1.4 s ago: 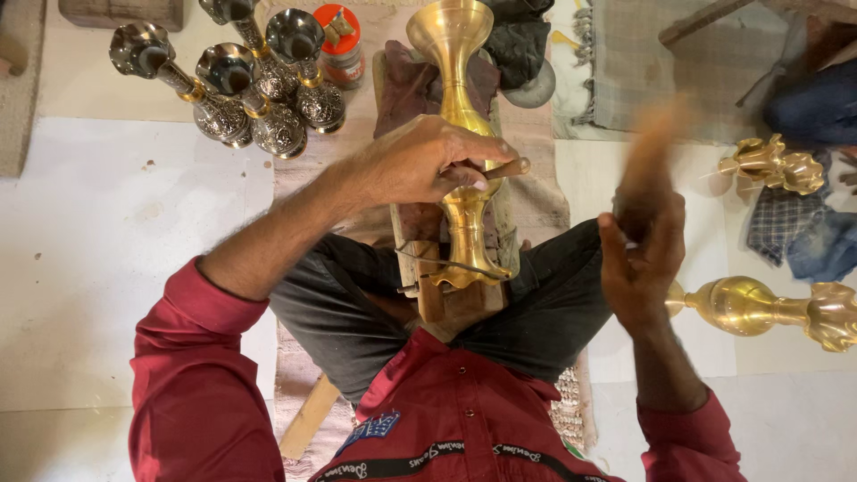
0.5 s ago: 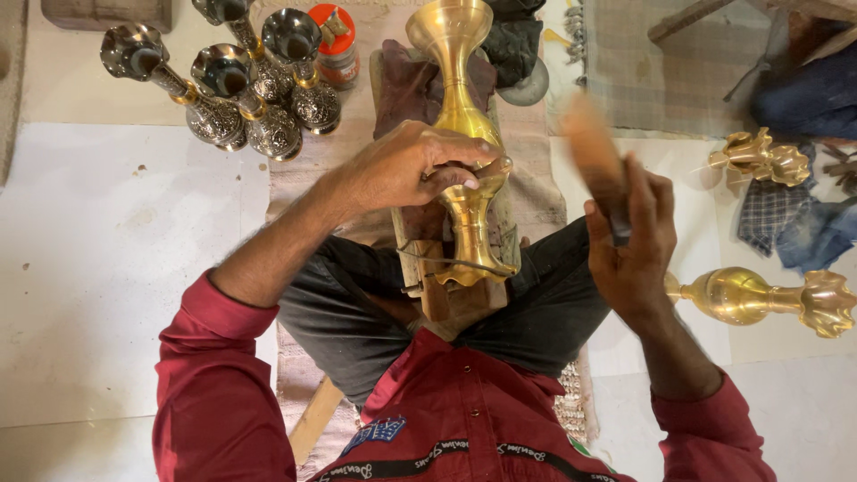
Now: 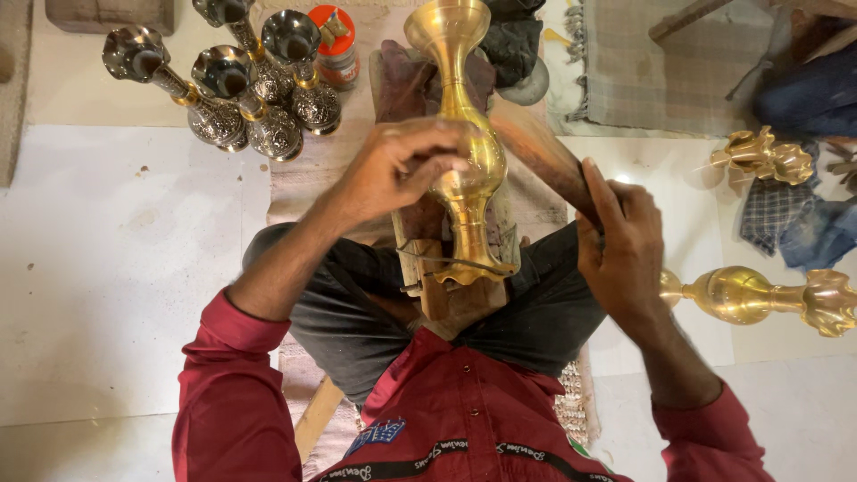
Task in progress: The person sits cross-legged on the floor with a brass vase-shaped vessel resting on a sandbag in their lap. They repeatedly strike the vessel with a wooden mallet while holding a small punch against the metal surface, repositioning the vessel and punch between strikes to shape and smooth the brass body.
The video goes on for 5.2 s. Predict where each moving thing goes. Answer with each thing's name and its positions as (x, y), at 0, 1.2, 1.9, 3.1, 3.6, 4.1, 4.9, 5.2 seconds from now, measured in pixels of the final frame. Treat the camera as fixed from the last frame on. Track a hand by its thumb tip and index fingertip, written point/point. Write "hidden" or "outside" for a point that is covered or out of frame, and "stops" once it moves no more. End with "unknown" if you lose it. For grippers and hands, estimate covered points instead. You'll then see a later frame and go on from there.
wooden mallet: (549, 163) (616, 154) (598, 163) (622, 172) (576, 170) (598, 145) (571, 155) (617, 159)
small punch: (449, 151) (500, 154) (509, 155) (512, 158) (512, 158) (494, 155) (492, 157) (500, 158)
left hand: (448, 158)/(470, 142) (485, 174)/(509, 134) (498, 177)/(527, 133) (491, 183)/(528, 146) (500, 179)/(533, 139) (483, 179)/(507, 136) (478, 182)/(500, 138) (489, 180)/(509, 136)
right hand: (581, 218)/(591, 164) (602, 198)/(632, 144) (608, 203)/(625, 157) (607, 205)/(642, 160) (588, 218)/(609, 171) (601, 193)/(626, 140) (617, 198)/(622, 156) (616, 194)/(647, 145)

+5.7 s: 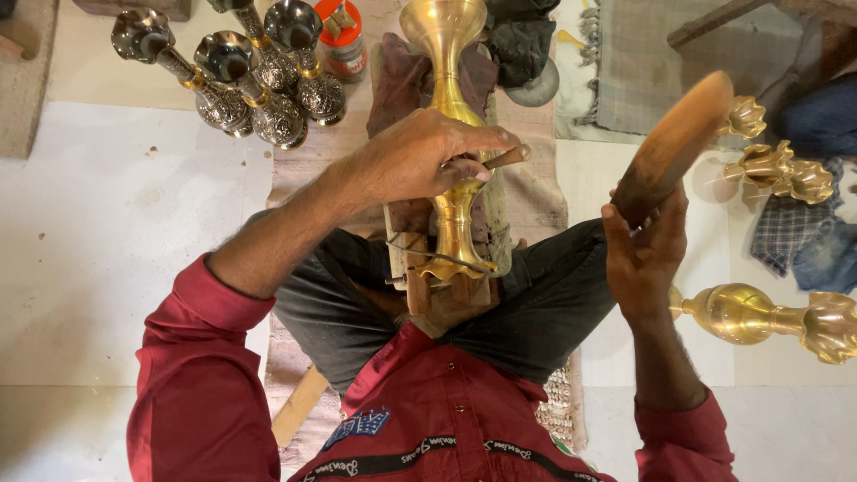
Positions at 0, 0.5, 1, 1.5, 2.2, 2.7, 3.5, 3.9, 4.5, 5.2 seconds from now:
wooden mallet: (668, 151) (625, 186) (551, 177) (547, 153) (547, 139) (574, 125) (550, 142) (540, 140) (516, 133) (513, 132)
small punch: (501, 161) (505, 160) (488, 142) (473, 150) (472, 153) (480, 149) (479, 152) (463, 146) (461, 151) (459, 156)
left hand: (494, 180)/(523, 138) (477, 181)/(512, 142) (479, 165)/(499, 125) (470, 175)/(475, 135) (470, 174)/(477, 144) (470, 172)/(484, 133) (470, 171)/(489, 133) (457, 171)/(464, 129) (456, 175)/(463, 157) (460, 176)/(464, 146)
right hand: (612, 211)/(662, 165) (610, 211)/(638, 174) (575, 228)/(584, 180) (601, 188)/(587, 150) (607, 175)/(601, 131) (598, 175)/(626, 122) (598, 186)/(596, 141) (587, 187)/(575, 137) (580, 163)/(567, 122) (583, 154)/(566, 117)

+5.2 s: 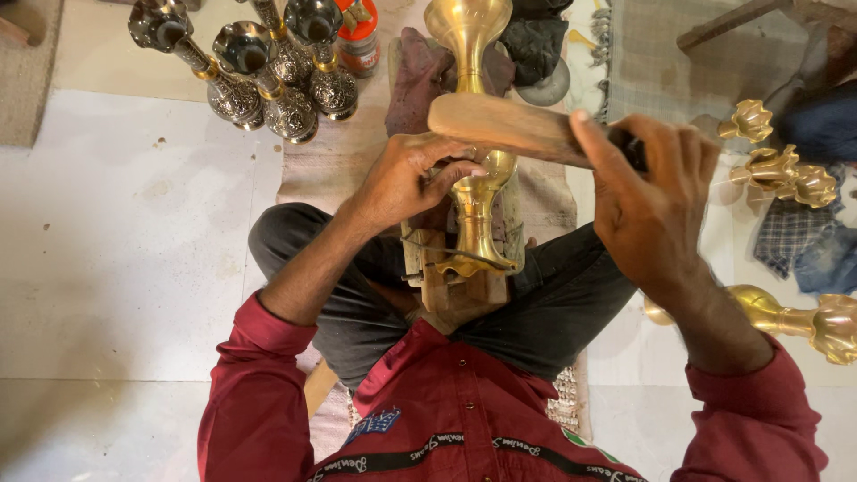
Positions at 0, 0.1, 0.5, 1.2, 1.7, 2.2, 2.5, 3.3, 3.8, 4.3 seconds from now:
wooden mallet: (529, 131) (567, 118) (555, 126) (549, 127) (567, 111) (534, 141) (540, 141) (543, 141) (550, 144) (553, 151)
right hand: (598, 154)/(584, 116) (592, 170)/(614, 105) (591, 169)/(606, 109) (601, 182)/(604, 131) (619, 173)/(633, 115) (629, 157)/(596, 126) (630, 158)/(605, 130) (632, 157)/(602, 126) (652, 168)/(619, 140) (615, 185)/(603, 142)

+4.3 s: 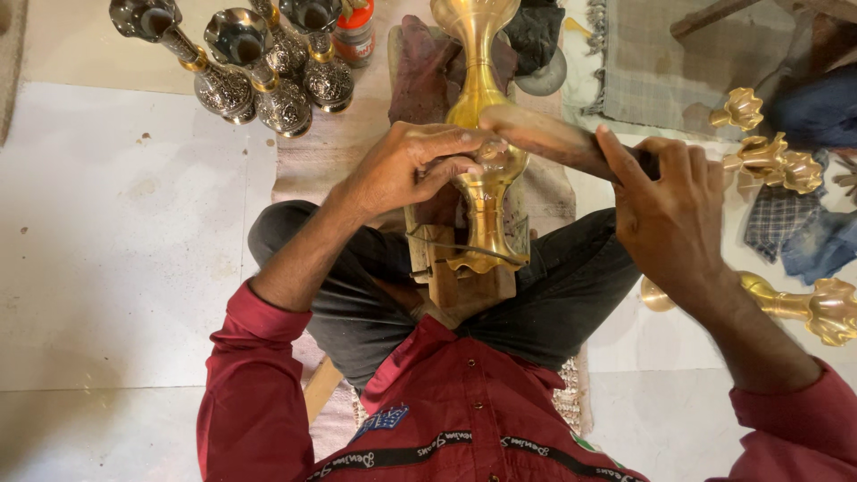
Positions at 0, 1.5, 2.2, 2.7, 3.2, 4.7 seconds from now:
wooden mallet: (562, 143) (571, 183) (542, 240) (542, 240) hidden hidden
small punch: (485, 151) (371, 174) (407, 236) (395, 237) (382, 244) (369, 201)
left hand: (466, 169)/(485, 136) (388, 159)/(366, 121) (421, 239)/(399, 216) (410, 233)/(382, 209) (395, 236)/(367, 216) (379, 190)/(355, 166)
right hand: (615, 176)/(604, 133) (577, 230)/(592, 189) (519, 57)/(552, 2) outside outside (500, 213)/(503, 198)

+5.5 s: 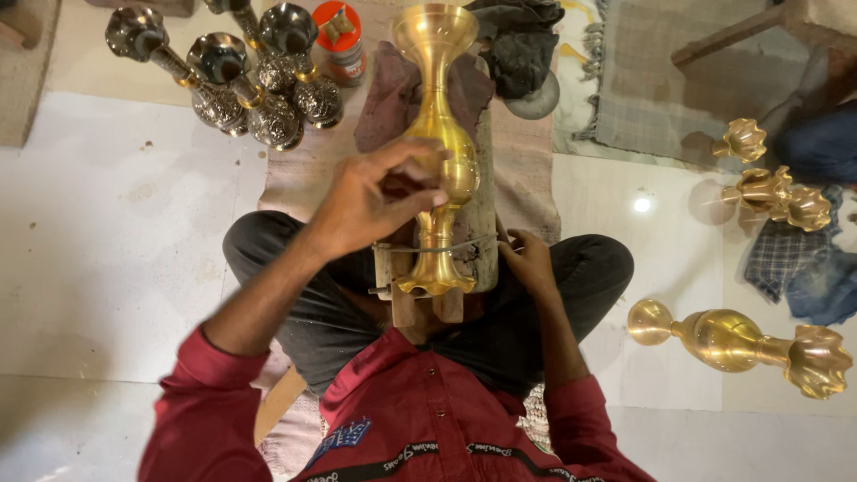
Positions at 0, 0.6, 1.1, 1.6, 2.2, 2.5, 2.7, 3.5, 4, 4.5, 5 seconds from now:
wooden mallet: (505, 237) (513, 242) (554, 235) (563, 224) (559, 226) (596, 226) (567, 214) (569, 198) (564, 192) (606, 228) (548, 196)
small punch: (422, 174) (508, 188) (511, 191) (509, 187) (504, 193) (508, 187) (508, 187) (504, 191) (500, 186) (492, 197) (480, 193)
left hand: (437, 192)/(442, 155) (482, 204)/(527, 175) (483, 205)/(525, 179) (482, 206)/(525, 174) (480, 210)/(525, 181) (479, 206)/(524, 170) (484, 209)/(530, 171) (479, 211)/(524, 177) (478, 205)/(515, 173) (464, 204)/(506, 182) (450, 204)/(477, 183)
right hand: (486, 229)/(500, 210) (500, 283)/(525, 245) (535, 271)/(563, 240) (553, 266)/(583, 230) (554, 262)/(588, 230) (575, 255)/(613, 222) (572, 256)/(608, 217) (587, 243)/(622, 212) (589, 245)/(614, 204) (587, 244)/(607, 223) (583, 236)/(595, 199)

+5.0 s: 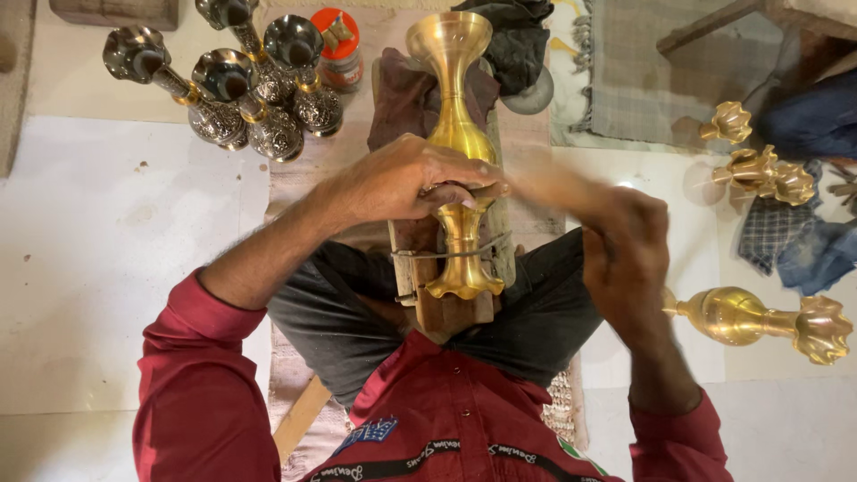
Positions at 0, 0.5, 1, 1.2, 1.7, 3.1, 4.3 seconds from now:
wooden mallet: (569, 194) (551, 190) (530, 197) (538, 187) (567, 170) (621, 187) (549, 195)
small punch: (487, 191) (460, 151) (495, 169) (499, 174) stops
left hand: (458, 204)/(484, 182) (460, 176)/(475, 137) (489, 197)/(506, 153) (486, 198)/(506, 157) (469, 192)/(501, 153) (488, 202)/(519, 158) (488, 201)/(516, 158)
right hand: (592, 227)/(603, 191) (568, 239)/(579, 188) (546, 233)/(552, 189) (555, 226)/(560, 181) (599, 208)/(617, 165) (593, 221)/(614, 188) (563, 238)/(576, 192)

